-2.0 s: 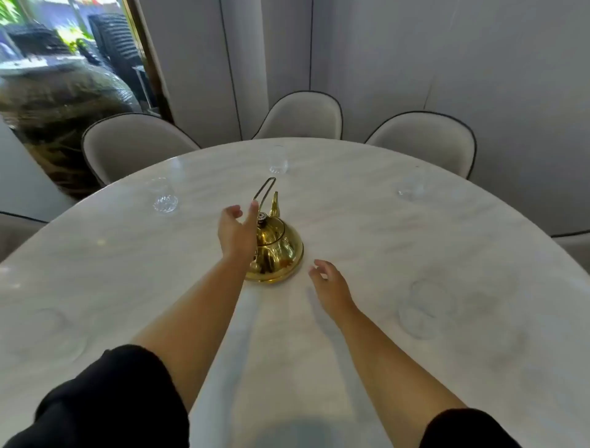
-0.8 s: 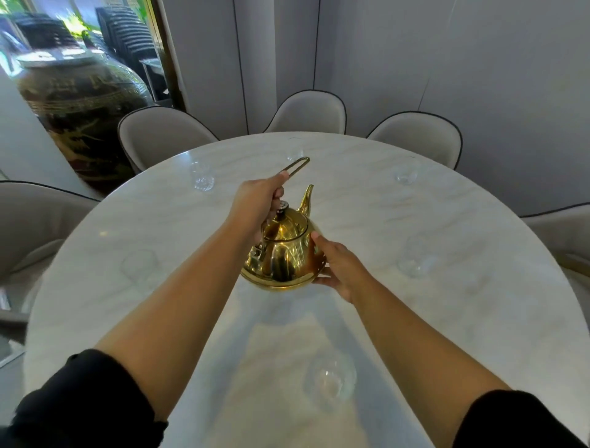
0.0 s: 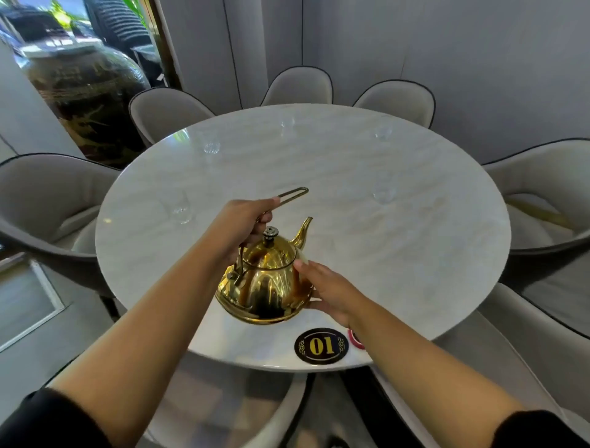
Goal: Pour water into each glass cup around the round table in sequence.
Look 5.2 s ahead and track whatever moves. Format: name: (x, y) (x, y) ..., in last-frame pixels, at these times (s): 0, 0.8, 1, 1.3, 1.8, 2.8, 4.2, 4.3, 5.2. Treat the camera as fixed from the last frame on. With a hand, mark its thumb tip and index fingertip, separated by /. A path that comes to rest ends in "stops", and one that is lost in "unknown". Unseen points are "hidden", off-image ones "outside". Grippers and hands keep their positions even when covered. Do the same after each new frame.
golden kettle: (266, 281) (273, 301) (275, 300) (275, 299) (272, 297) (274, 297) (277, 297) (276, 298) (305, 326)
left hand: (280, 198)/(264, 219) (305, 223)/(294, 242) (309, 222)/(296, 240) (310, 220)/(300, 237) (307, 217)/(310, 233) (312, 214)/(313, 232) (316, 218)/(301, 228) (315, 220)/(300, 230) (337, 264)/(312, 285)
right hand: (294, 262)/(297, 263) (303, 287)/(296, 290) (307, 283)/(297, 290) (302, 273)/(298, 287) (301, 271)/(295, 289) (304, 273)/(301, 288) (303, 272)/(298, 288) (303, 272)/(297, 289) (328, 299)/(335, 296)

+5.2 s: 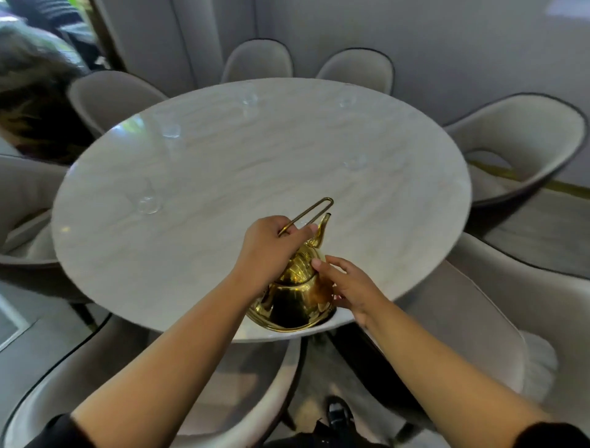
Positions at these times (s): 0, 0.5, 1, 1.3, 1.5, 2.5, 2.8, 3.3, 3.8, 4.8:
golden kettle: (292, 289) (402, 339) outside outside outside outside outside (558, 165) (514, 151) (431, 150)
left hand: (316, 221)/(295, 245) (466, 274)/(433, 293) outside outside outside outside outside (559, 120)/(575, 130) (506, 113)/(518, 121) (418, 101)/(414, 120)
right hand: (311, 260)/(317, 259) (432, 312)/(425, 303) outside/(565, 339) outside outside outside/(571, 196) outside/(549, 185) (531, 155)/(502, 166) (492, 140)/(461, 162) (407, 138)/(395, 159)

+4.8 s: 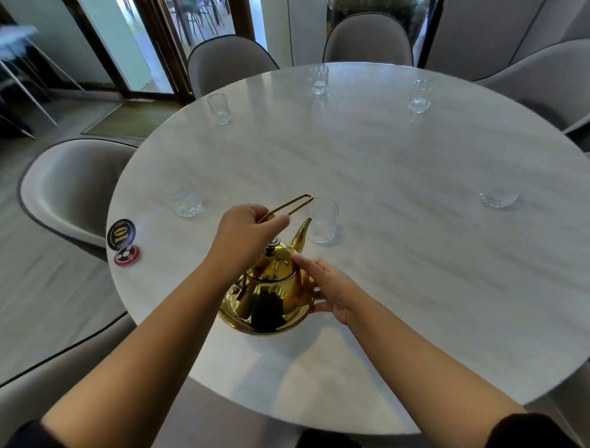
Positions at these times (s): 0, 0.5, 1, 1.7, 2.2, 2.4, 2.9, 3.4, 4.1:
golden kettle: (267, 290) (270, 258) (269, 257) (267, 256) (266, 255) (266, 255) (267, 256) (267, 256) (276, 268)
left hand: (289, 213)/(276, 232) (302, 185)/(290, 201) (307, 180)/(294, 192) (309, 176)/(295, 187) (309, 175)/(295, 187) (310, 175)/(295, 187) (312, 176)/(298, 187) (311, 175)/(296, 187) (298, 193)/(290, 209)
right hand: (293, 254)/(294, 265) (294, 232)/(291, 250) (294, 233)/(291, 250) (291, 232)/(292, 247) (293, 232)/(292, 248) (291, 230)/(289, 248) (293, 230)/(286, 249) (294, 231)/(288, 249) (298, 240)/(297, 252)

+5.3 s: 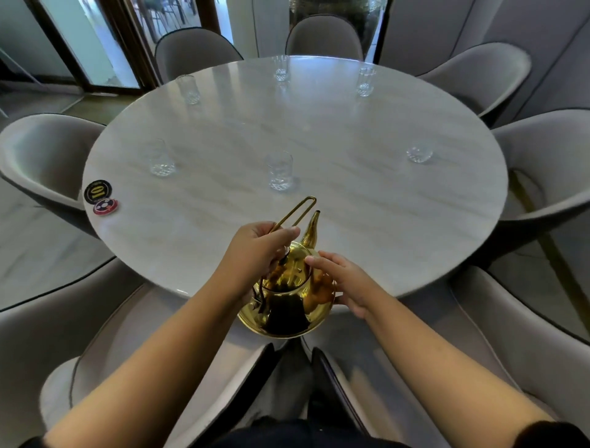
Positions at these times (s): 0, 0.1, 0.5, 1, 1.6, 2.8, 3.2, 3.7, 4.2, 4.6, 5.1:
golden kettle: (287, 292) (288, 309) (310, 396) outside outside outside outside outside (561, 152) (525, 149) (496, 147)
left hand: (299, 228)/(294, 242) (305, 243)/(300, 259) (356, 337)/(337, 362) outside outside outside outside outside (562, 103)/(576, 112) (519, 99)/(521, 115) (488, 88)/(485, 103)
right hand: (306, 259)/(309, 255) (311, 272)/(314, 267) (354, 362)/(368, 338) outside outside outside outside outside/(549, 158) (542, 135)/(496, 150) (512, 128)/(468, 152) (474, 132)/(457, 151)

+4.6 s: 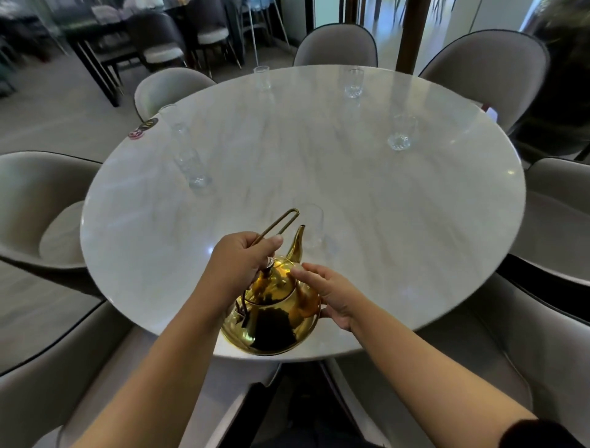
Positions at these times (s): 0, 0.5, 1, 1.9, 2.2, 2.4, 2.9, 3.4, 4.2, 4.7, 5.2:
golden kettle: (272, 306) (253, 272) (250, 261) (249, 258) (248, 256) (247, 255) (246, 254) (244, 254) (246, 255) (257, 267) (268, 315)
left hand: (280, 233)/(275, 256) (282, 195)/(275, 212) (288, 185)/(276, 198) (293, 183)/(278, 197) (294, 180)/(279, 194) (294, 179)/(280, 194) (294, 182)/(280, 194) (293, 181)/(279, 193) (293, 180)/(277, 196) (273, 194)/(262, 216) (271, 245)/(252, 275)
right hand: (286, 270)/(294, 267) (277, 243)/(275, 254) (277, 235)/(270, 251) (279, 230)/(271, 249) (278, 229)/(271, 246) (278, 229)/(268, 244) (276, 228)/(268, 243) (272, 228)/(265, 245) (275, 229)/(270, 247) (276, 238)/(286, 247) (288, 281)/(299, 267)

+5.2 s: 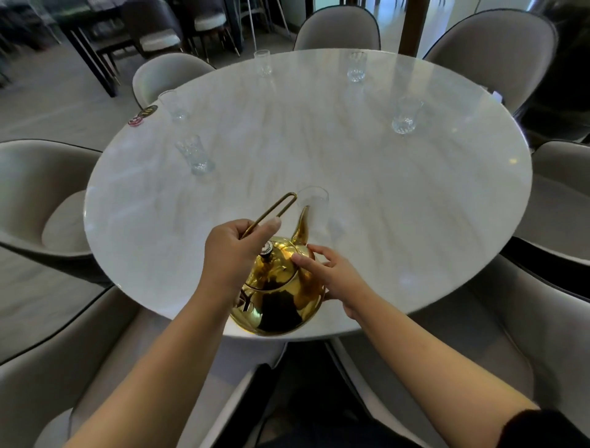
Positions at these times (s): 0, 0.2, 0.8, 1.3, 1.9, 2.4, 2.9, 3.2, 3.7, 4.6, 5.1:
golden kettle: (277, 288) (278, 330) outside outside outside outside outside outside outside outside outside
left hand: (279, 217)/(261, 246) (287, 258)/(260, 289) (492, 420)/(453, 445) outside outside outside outside outside outside outside outside
right hand: (295, 256)/(304, 245) (302, 290)/(311, 271) (453, 429)/(450, 383) outside outside outside outside outside outside outside outside

